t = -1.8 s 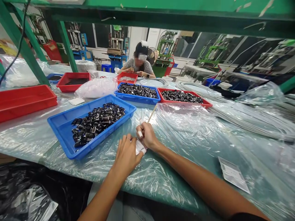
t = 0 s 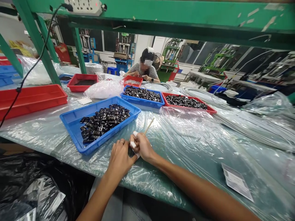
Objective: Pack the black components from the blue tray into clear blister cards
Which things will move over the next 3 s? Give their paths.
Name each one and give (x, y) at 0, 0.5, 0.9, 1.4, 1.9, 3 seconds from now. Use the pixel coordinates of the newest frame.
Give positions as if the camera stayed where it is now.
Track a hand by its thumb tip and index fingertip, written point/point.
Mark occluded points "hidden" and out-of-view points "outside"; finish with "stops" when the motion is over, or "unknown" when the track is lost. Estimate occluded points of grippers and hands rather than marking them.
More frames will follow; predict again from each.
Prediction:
small silver component packet: (134, 150) (131, 135) (114, 125) (93, 116) (88, 116) (85, 118)
thin wooden stick: (147, 129) (153, 133) (160, 137) stops
left hand: (134, 153)/(131, 148) (127, 142)/(123, 131) (114, 126)/(115, 121) (89, 117)/(91, 115) (93, 117)/(94, 114) (91, 119)/(84, 113)
right hand: (132, 132)/(134, 145) (153, 131)/(152, 124) (118, 131)/(112, 119) (113, 111)/(110, 106) (101, 123)/(95, 112) (99, 124)/(93, 107)

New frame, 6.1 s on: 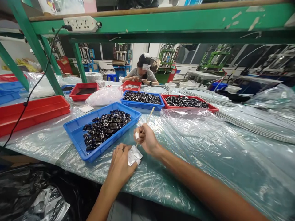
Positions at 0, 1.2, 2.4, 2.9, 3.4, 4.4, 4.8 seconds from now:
small silver component packet: (135, 155) (127, 162) (129, 157) (117, 143) (105, 129) (87, 126) (91, 128)
thin wooden stick: (146, 125) (135, 135) (143, 129) hidden hidden (150, 140) (150, 140)
left hand: (133, 159)/(132, 147) (128, 162)/(126, 155) (123, 165)/(123, 150) (114, 148)/(115, 142) (103, 132)/(102, 131) (94, 128)/(90, 122) (97, 130)/(93, 124)
right hand: (138, 122)/(139, 136) (123, 136)/(128, 152) (138, 133)/(142, 142) (123, 150)/(116, 140) (112, 132)/(105, 128) (96, 134)/(89, 125) (100, 131)/(93, 124)

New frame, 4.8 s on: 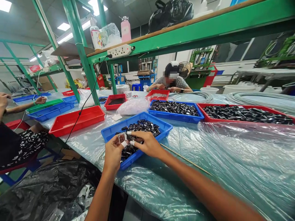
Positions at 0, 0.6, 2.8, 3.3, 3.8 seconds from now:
right hand: (132, 142)/(126, 135) (133, 142)/(127, 132) (140, 132)/(139, 127) (189, 142)/(177, 137) unknown

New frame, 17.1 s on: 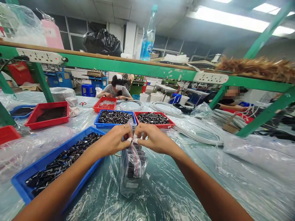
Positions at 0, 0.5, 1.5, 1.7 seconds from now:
left hand: (130, 140)/(131, 142) (128, 143)/(131, 143) (127, 132)/(131, 137) (126, 130)/(133, 136)
right hand: (136, 140)/(136, 140) (138, 144)/(136, 143) (140, 139)/(137, 134) (139, 140)/(135, 132)

